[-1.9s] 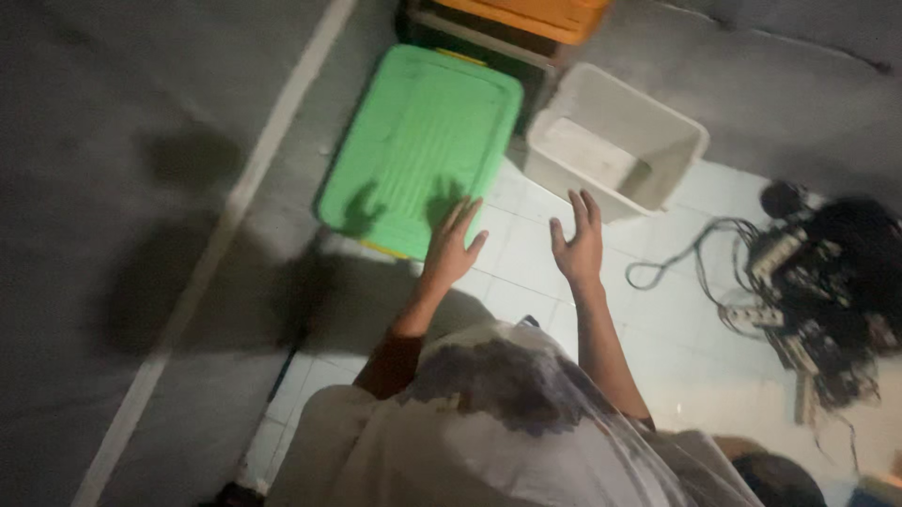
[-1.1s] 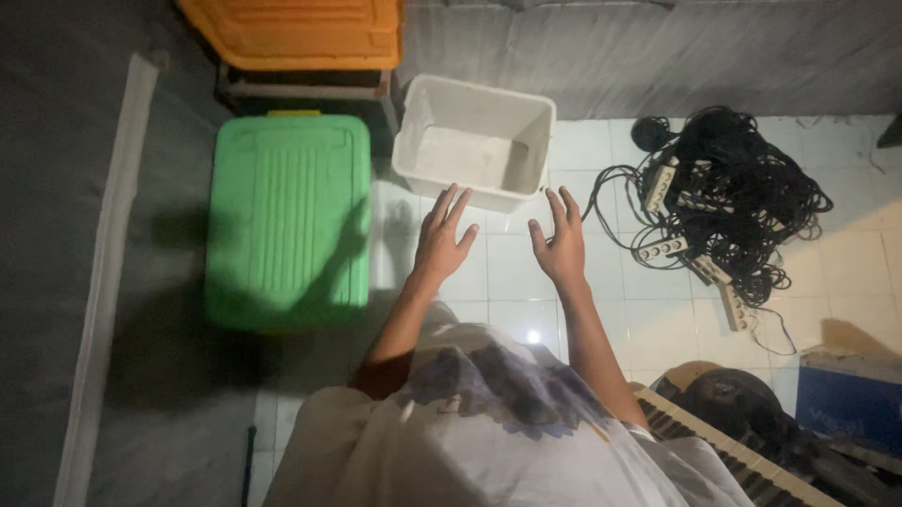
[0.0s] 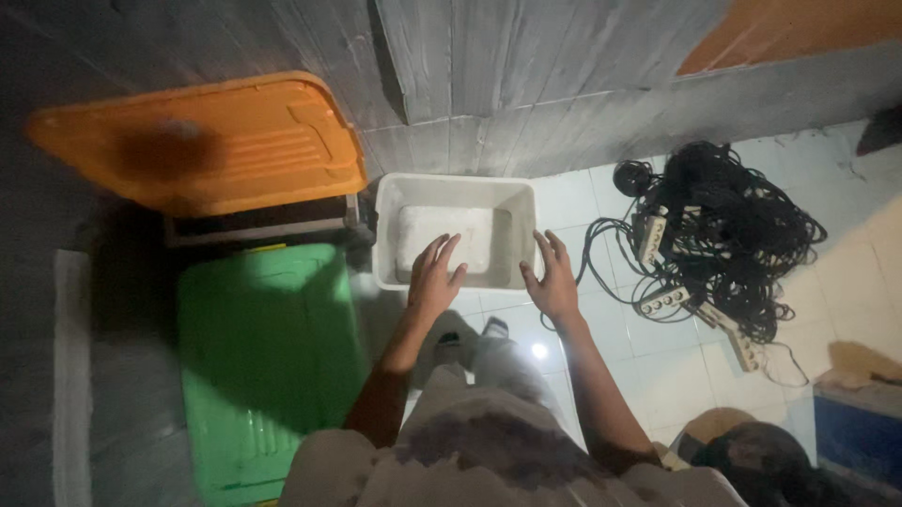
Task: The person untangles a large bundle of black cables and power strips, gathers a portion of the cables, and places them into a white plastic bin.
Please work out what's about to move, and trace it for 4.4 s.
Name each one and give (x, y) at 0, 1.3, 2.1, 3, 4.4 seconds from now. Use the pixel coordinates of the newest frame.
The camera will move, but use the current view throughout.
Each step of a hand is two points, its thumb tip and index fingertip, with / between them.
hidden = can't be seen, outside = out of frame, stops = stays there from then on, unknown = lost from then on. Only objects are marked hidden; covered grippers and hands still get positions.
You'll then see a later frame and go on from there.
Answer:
white plastic bin: (455, 232) (511, 228) (513, 237) (515, 223) (517, 234)
left hand: (464, 266)/(456, 235) (470, 275)/(468, 281) (481, 279)/(478, 285) (491, 270)/(495, 276) (513, 296)/(507, 278)
right hand: (522, 268)/(537, 233) (524, 274)/(519, 282) (535, 271)/(530, 274) (545, 258)/(541, 261) (566, 304)/(584, 285)

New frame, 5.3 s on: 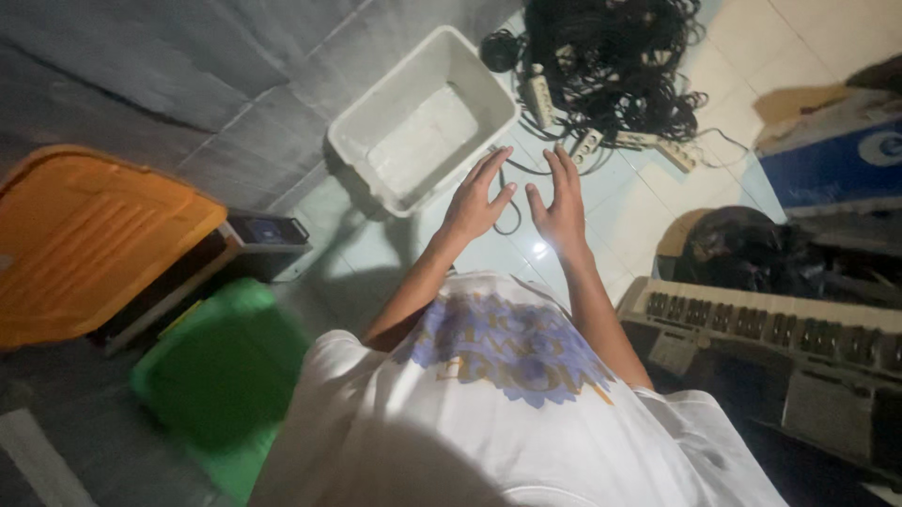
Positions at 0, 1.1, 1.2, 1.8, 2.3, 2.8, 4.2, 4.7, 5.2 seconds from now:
left hand: (513, 186)/(508, 147) (708, 225)/(725, 193) (717, 219)/(734, 186) (750, 93)/(770, 47) outside outside outside outside outside
right hand: (530, 188)/(549, 151) (711, 236)/(746, 209) (718, 231)/(754, 205) (779, 99)/(827, 62) (841, 9)/outside outside outside outside outside

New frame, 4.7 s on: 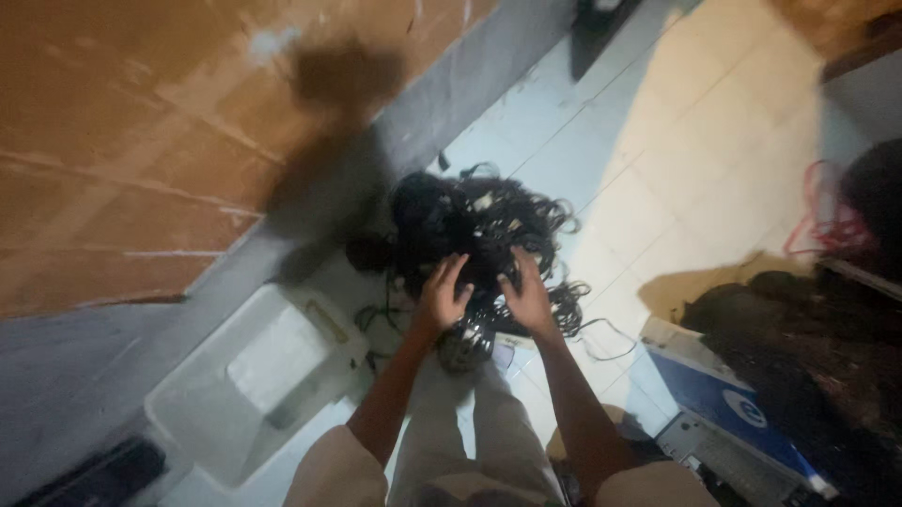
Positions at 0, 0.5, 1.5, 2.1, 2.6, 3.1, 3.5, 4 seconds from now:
coiled black cable: hidden hidden (451, 320) (462, 340) (466, 373) (458, 412) (467, 461) (487, 486)
left hand: (470, 285)/(464, 255) (459, 296)/(454, 276) (459, 313)/(452, 297) (473, 340)/(473, 340) (459, 376)/(455, 357) (450, 427)/(460, 412) (473, 480)/(475, 449) outside
right hand: (501, 277)/(515, 248) (480, 297)/(488, 278) (456, 321)/(464, 308) (475, 342)/(470, 333) (487, 366)/(464, 367) (478, 416)/(453, 412) (475, 460)/(462, 448) (497, 460)/(487, 450)

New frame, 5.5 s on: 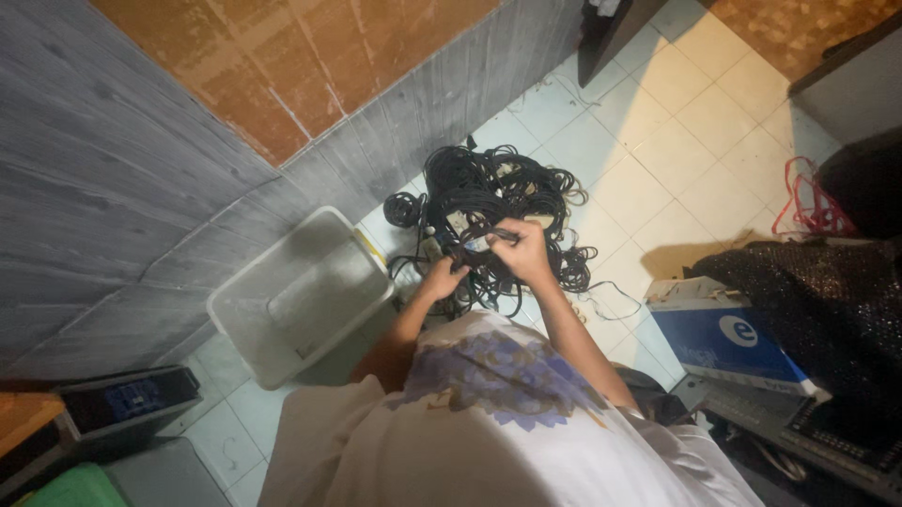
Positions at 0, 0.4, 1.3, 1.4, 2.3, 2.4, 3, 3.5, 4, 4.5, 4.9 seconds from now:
coiled black cable: (482, 259) (487, 258) (481, 257) (483, 259) (472, 224) (469, 224) (471, 237) (467, 240) (480, 230) (465, 215) (454, 204)
left hand: (469, 266)/(463, 256) (467, 258)/(462, 251) (453, 252)/(456, 264) (453, 250)/(455, 259) (423, 195)/(434, 205) (425, 197)/(434, 205) (444, 204)/(460, 208) (454, 263)/(424, 229) (460, 262)/(433, 231) (422, 219)/(424, 221) (418, 207)/(424, 206)
right hand: (490, 237)/(496, 243) (508, 229)/(511, 234) (504, 236)/(507, 240) (505, 234)/(508, 238) (511, 224)/(509, 200) (509, 224)/(507, 194) (476, 242)/(482, 217) (488, 232)/(481, 228) (514, 219)/(507, 214) (521, 217)/(515, 210) (508, 216)/(507, 203)

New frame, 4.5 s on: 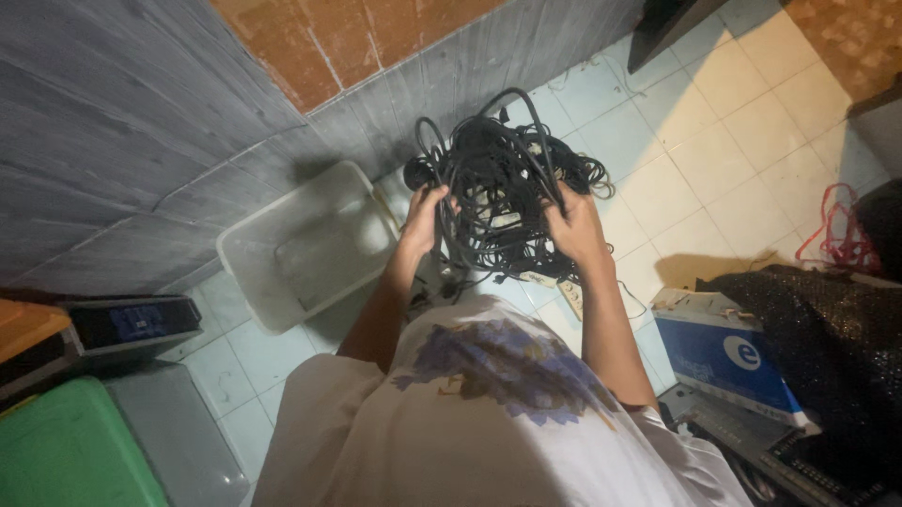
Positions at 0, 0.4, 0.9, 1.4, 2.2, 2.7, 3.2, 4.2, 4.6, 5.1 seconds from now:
coiled black cable: (490, 190) (481, 177) (496, 159) (515, 166) (502, 202) (487, 236) (499, 194) (498, 202) (492, 197) (496, 192)
left hand: (445, 187)/(447, 190) (443, 175)/(449, 174) (478, 176)/(493, 168) (543, 231)/(511, 184) (475, 215)/(443, 196) (464, 226)/(461, 201) (476, 214)/(472, 205) (482, 210)/(488, 186) (481, 208)/(487, 188) (480, 201)/(466, 163)
right hand: (550, 203)/(544, 194) (536, 199)/(536, 185) (500, 204)/(521, 167) (501, 210)/(515, 188) (499, 223)/(501, 218) (514, 246)/(496, 230) (514, 216)/(516, 215) (517, 234)/(494, 221) (515, 210)/(524, 195) (518, 203)/(536, 173)

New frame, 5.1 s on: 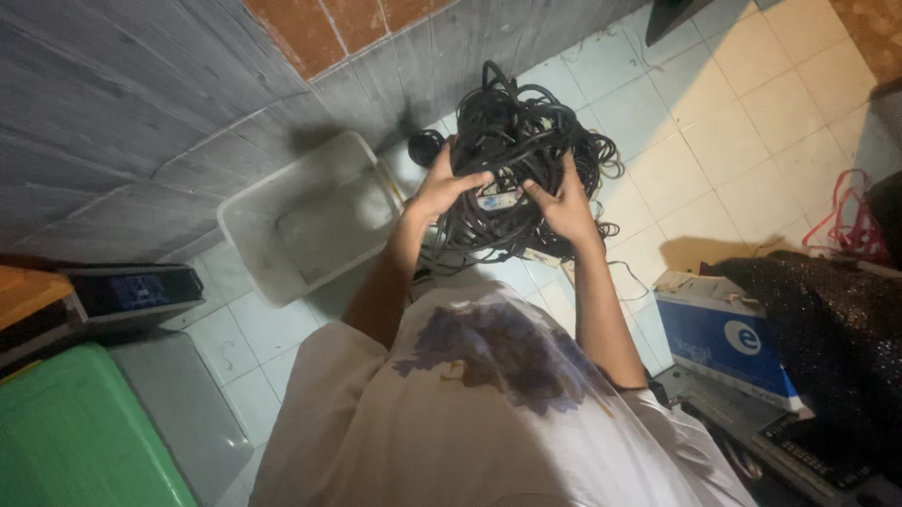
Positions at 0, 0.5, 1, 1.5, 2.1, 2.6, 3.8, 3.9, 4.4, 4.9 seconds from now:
coiled black cable: (505, 169) (502, 173) (494, 167) (502, 157) (516, 139) (517, 148) (497, 189) (497, 189) (502, 191) (494, 172)
left hand: (488, 178)/(475, 137) (480, 193)/(471, 145) (436, 165)/(453, 162) (428, 223)/(418, 202) (457, 227)/(453, 228) (481, 242)/(468, 234) (519, 209)/(530, 159) (503, 190)/(527, 146) (517, 173)/(508, 173) (435, 202)/(435, 212)
right hand: (527, 181)/(548, 151) (521, 189)/(528, 188) (515, 175)/(521, 170) (540, 165)/(544, 172) (550, 148)/(554, 163) (527, 161)/(538, 149) (505, 215)/(514, 206) (500, 216)/(504, 204) (513, 196)/(514, 190) (538, 182)/(539, 183)

